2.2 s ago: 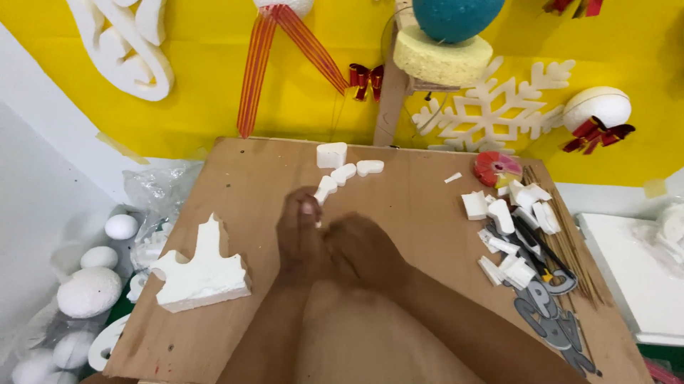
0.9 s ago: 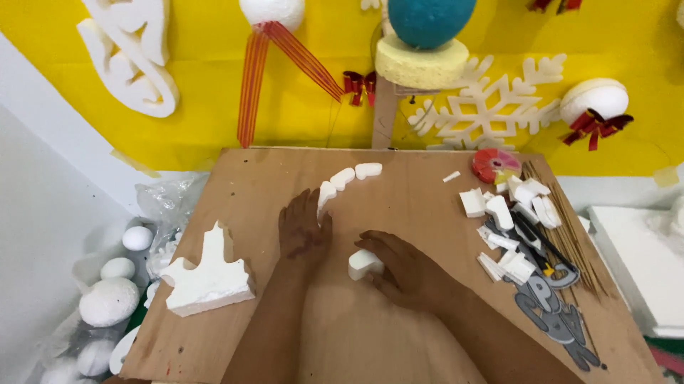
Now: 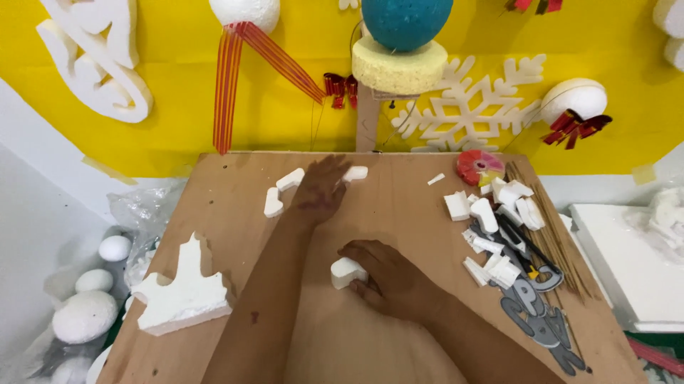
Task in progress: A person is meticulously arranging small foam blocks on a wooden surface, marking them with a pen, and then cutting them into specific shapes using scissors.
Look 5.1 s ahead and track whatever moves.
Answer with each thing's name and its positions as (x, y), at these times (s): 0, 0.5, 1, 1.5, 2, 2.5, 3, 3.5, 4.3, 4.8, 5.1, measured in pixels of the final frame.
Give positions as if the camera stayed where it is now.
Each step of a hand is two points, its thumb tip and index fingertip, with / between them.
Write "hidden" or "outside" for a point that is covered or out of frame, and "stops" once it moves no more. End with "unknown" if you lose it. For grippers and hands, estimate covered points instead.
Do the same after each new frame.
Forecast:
thick white foam block: (347, 273) (348, 274) (352, 269) (353, 269) (353, 269) (353, 269) (353, 269) (369, 261) (383, 248) (383, 251) (372, 248)
small boot-shaped foam piece: (355, 173) (333, 184) (311, 186) (308, 188) stops
small boot-shaped foam piece: (483, 215) (483, 215) (483, 215) (483, 213) (483, 210) (291, 218) (280, 220) (270, 238) stops
left hand: (342, 184)/(350, 163) (313, 195)/(320, 180) (309, 204)/(310, 183) (306, 206)/(313, 192) (292, 202)/(301, 189) (230, 202)/(256, 179) (270, 205)/(286, 211) (326, 231)/(319, 249) (368, 273)/(370, 232) (368, 285)/(373, 218) (365, 257)/(370, 238)
right hand: (354, 285)/(342, 253) (355, 286)/(342, 255) (354, 279)/(345, 253) (476, 222)/(493, 202) (475, 225)/(488, 203) (297, 230)/(285, 208) (329, 272)/(319, 244) (369, 276)/(364, 245) (373, 272)/(379, 247) (385, 265)/(388, 223) (394, 247)/(387, 227)

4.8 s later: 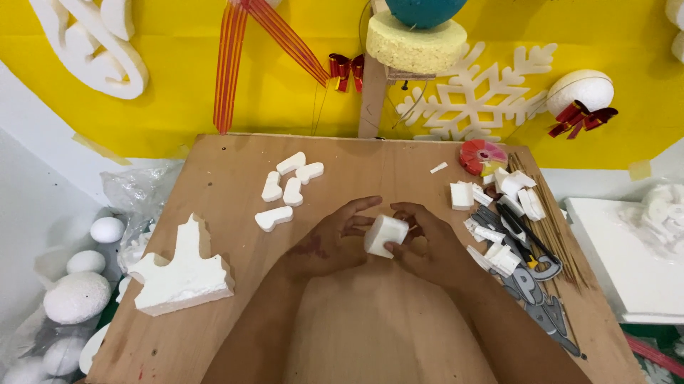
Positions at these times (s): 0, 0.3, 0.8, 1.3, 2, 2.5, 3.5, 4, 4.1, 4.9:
thick white foam block: (386, 236) (375, 232) (272, 172) (290, 173) (369, 225) (370, 217) (372, 219) (361, 214) (358, 212) (364, 219)
small boot-shaped foam piece: (309, 172) (309, 172) (309, 172) (338, 197) (391, 241) (390, 230) (390, 231) (377, 230) (373, 227) (382, 232)
left hand: (373, 267)/(379, 201) (370, 240)/(375, 221) (272, 177)/(263, 165) (285, 182)/(276, 162) (367, 229)/(367, 214) (388, 238)/(371, 206) (391, 245)/(373, 209) (387, 238)/(368, 204) (381, 232)/(365, 202) (388, 237)/(376, 214)
right hand: (390, 248)/(394, 207) (399, 230)/(393, 211) (318, 218)/(309, 194) (325, 201)/(321, 189) (394, 240)/(398, 221) (395, 227)/(397, 208) (391, 228)/(396, 214) (396, 234)/(391, 212) (381, 260)/(387, 206) (382, 250)/(381, 207)

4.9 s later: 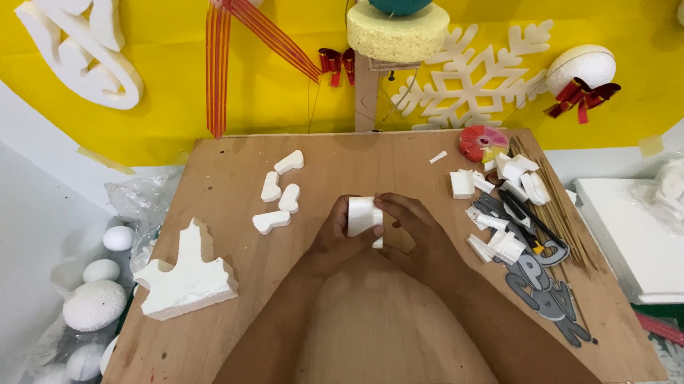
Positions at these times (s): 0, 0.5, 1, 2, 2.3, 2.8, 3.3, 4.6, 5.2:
thick white foam block: (361, 214) (357, 210) (354, 205) (352, 206) (352, 205) (354, 211) (358, 212) (378, 227) (378, 227)
small boot-shaped foam piece: (377, 227) (366, 225) (371, 217) (371, 219) (369, 218) (369, 226) (372, 227) (391, 242) (392, 242)
black pen: (533, 215) (533, 215) (533, 215) (533, 215) (533, 215) hidden hidden (436, 215) (434, 219)
left hand: (383, 231)/(371, 208) (375, 223)/(371, 204) (377, 224)/(356, 193) (378, 231)/(358, 192) (376, 228)/(359, 192) (375, 235)/(358, 203) (376, 231)/(360, 203) (396, 248)/(385, 218) (396, 250)/(385, 220)
right hand: (378, 245)/(374, 202) (377, 249)/(381, 191) (379, 238)/(371, 201) (370, 246)/(371, 207) (370, 248)/(372, 204) (527, 206)/(524, 200) (549, 231)/(538, 220) (406, 212)/(401, 210) (401, 216)/(396, 214)

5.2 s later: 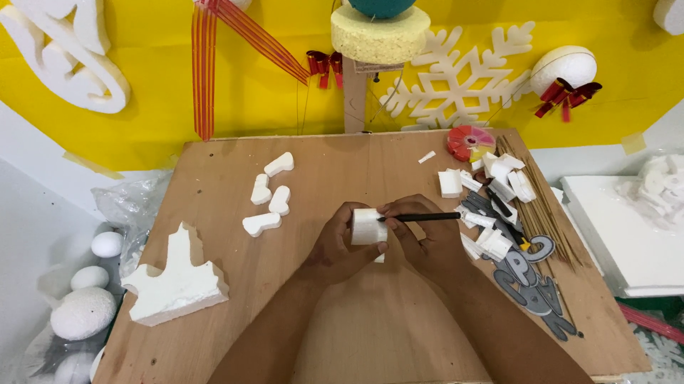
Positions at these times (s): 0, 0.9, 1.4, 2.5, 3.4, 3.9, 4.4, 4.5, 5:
thick white foam block: (368, 226) (367, 225) (347, 207) (349, 206) (348, 206) (354, 212) (367, 228) stops
small boot-shaped foam piece: (382, 241) (381, 240) (361, 216) (357, 218) (355, 221) (363, 228) (376, 242) stops
black pen: (421, 217) (434, 217) (399, 233) (396, 243) (395, 243) (426, 229) (418, 229) (412, 229) (407, 229)
left hand: (385, 249)/(375, 219) (382, 249)/(372, 218) (369, 226)/(349, 198) (366, 229)/(353, 196) (361, 228)/(351, 195) (366, 237)/(356, 198) (380, 251)/(374, 218) stops
right hand: (389, 215)/(384, 213) (399, 210)/(393, 206) (367, 242)/(374, 215) (363, 240)/(372, 223) (361, 245)/(372, 224) (410, 211)/(406, 204) (391, 219)/(387, 214) (387, 222)/(380, 220) (382, 223)/(376, 220)

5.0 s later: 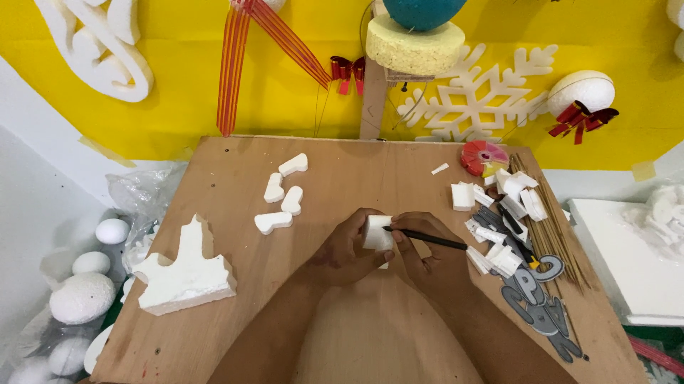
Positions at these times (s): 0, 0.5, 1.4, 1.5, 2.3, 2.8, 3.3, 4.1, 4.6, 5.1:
thick white foam block: (377, 233) (377, 232) (378, 232) (379, 230) (368, 213) (350, 204) (338, 227) (315, 205) (355, 224) (358, 224)
small boot-shaped foam piece: (386, 246) (386, 246) (386, 246) (385, 244) (379, 227) (403, 240) (290, 168) stops
black pen: (425, 237) (426, 236) (430, 235) (446, 236) (415, 243) (438, 230) (403, 232) (363, 213) (524, 184) (524, 213)
left hand: (391, 258)/(391, 225) (390, 258)/(388, 225) (390, 258)/(388, 225) (388, 256)/(386, 222) (387, 242)/(372, 207) (354, 209)/(349, 192) (337, 230)/(357, 207) (313, 208)/(317, 178) (356, 229)/(362, 214) (360, 226)/(365, 214)
right hand: (398, 229)/(391, 226) (399, 227)/(394, 225) (401, 225)/(396, 222) (415, 220)/(409, 212) (381, 247)/(388, 223) (422, 237)/(416, 227) (383, 239)/(373, 230) (336, 209)/(332, 223) (510, 188)/(516, 215) (511, 218)/(516, 214)

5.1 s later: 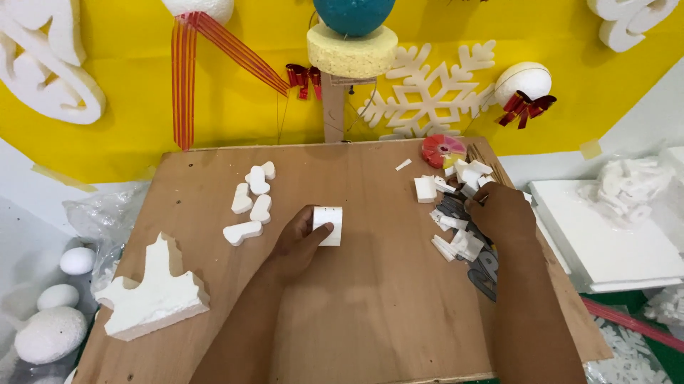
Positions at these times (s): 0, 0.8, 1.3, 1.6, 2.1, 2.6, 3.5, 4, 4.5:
thick white foam block: (327, 226) (336, 223) (343, 219) (346, 220) (355, 224) (371, 188) (351, 169) (351, 172) (350, 175)
black pen: (481, 199) (461, 210) stops
left hand: (329, 228)/(334, 216) (337, 224)/(322, 216) (331, 219)/(328, 216) (342, 244)/(333, 206) (340, 239)/(341, 220) (313, 210)/(313, 207) (329, 186)/(344, 174) (324, 198)/(340, 179) (324, 200)/(338, 184)
right hand: (471, 205)/(476, 201) (359, 257)/(356, 222) (357, 240)/(350, 220) (361, 240)/(356, 216) (356, 243)/(364, 217) (387, 198)/(371, 177) (360, 168)/(363, 156) (360, 173)/(359, 159) (356, 174)/(357, 161)

